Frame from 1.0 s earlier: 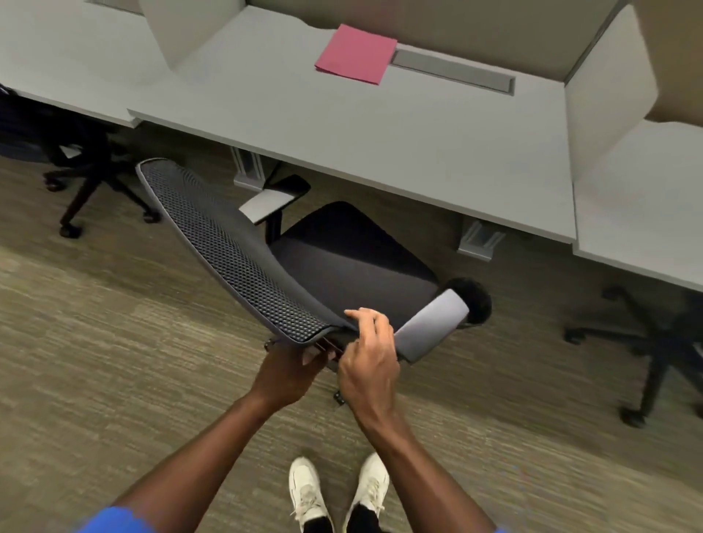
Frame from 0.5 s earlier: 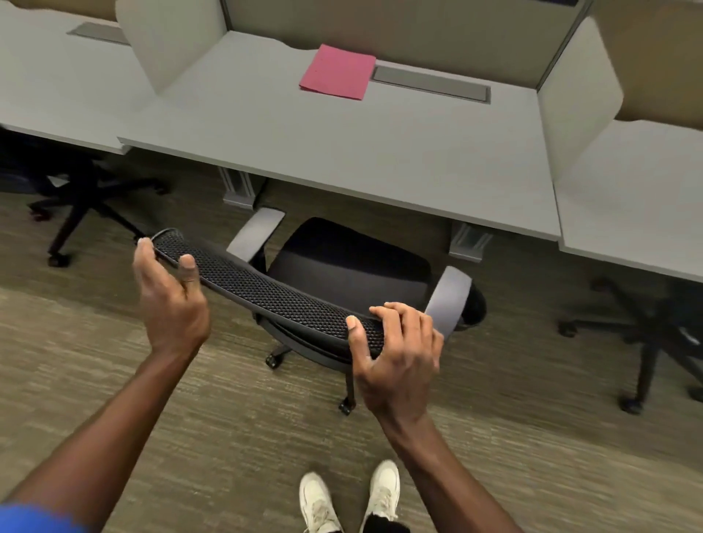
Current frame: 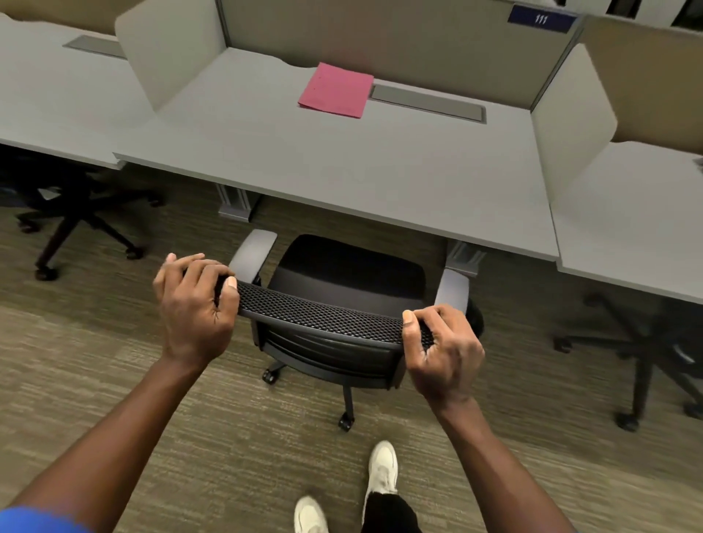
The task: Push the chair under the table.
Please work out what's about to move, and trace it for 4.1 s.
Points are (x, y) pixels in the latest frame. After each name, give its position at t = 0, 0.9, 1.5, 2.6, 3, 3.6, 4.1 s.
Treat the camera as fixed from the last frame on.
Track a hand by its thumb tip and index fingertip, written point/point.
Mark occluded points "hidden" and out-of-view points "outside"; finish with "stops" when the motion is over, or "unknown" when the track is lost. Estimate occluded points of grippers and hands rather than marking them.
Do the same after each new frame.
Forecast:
black mesh-back office chair: (335, 319) (390, 221) (395, 195) (376, 183) (375, 185) (377, 191) (399, 189)
left hand: (225, 279)/(226, 276) (288, 202)/(283, 204) (305, 170)/(300, 174) (294, 154)/(290, 162) (294, 156)/(290, 163) (305, 158)/(296, 163) (328, 92)/(301, 70)
right hand: (413, 310)/(412, 321) (439, 213)/(437, 225) (440, 185)/(439, 195) (426, 177)/(426, 188) (427, 177)/(427, 188) (428, 180)/(430, 191) (432, 105)/(453, 75)

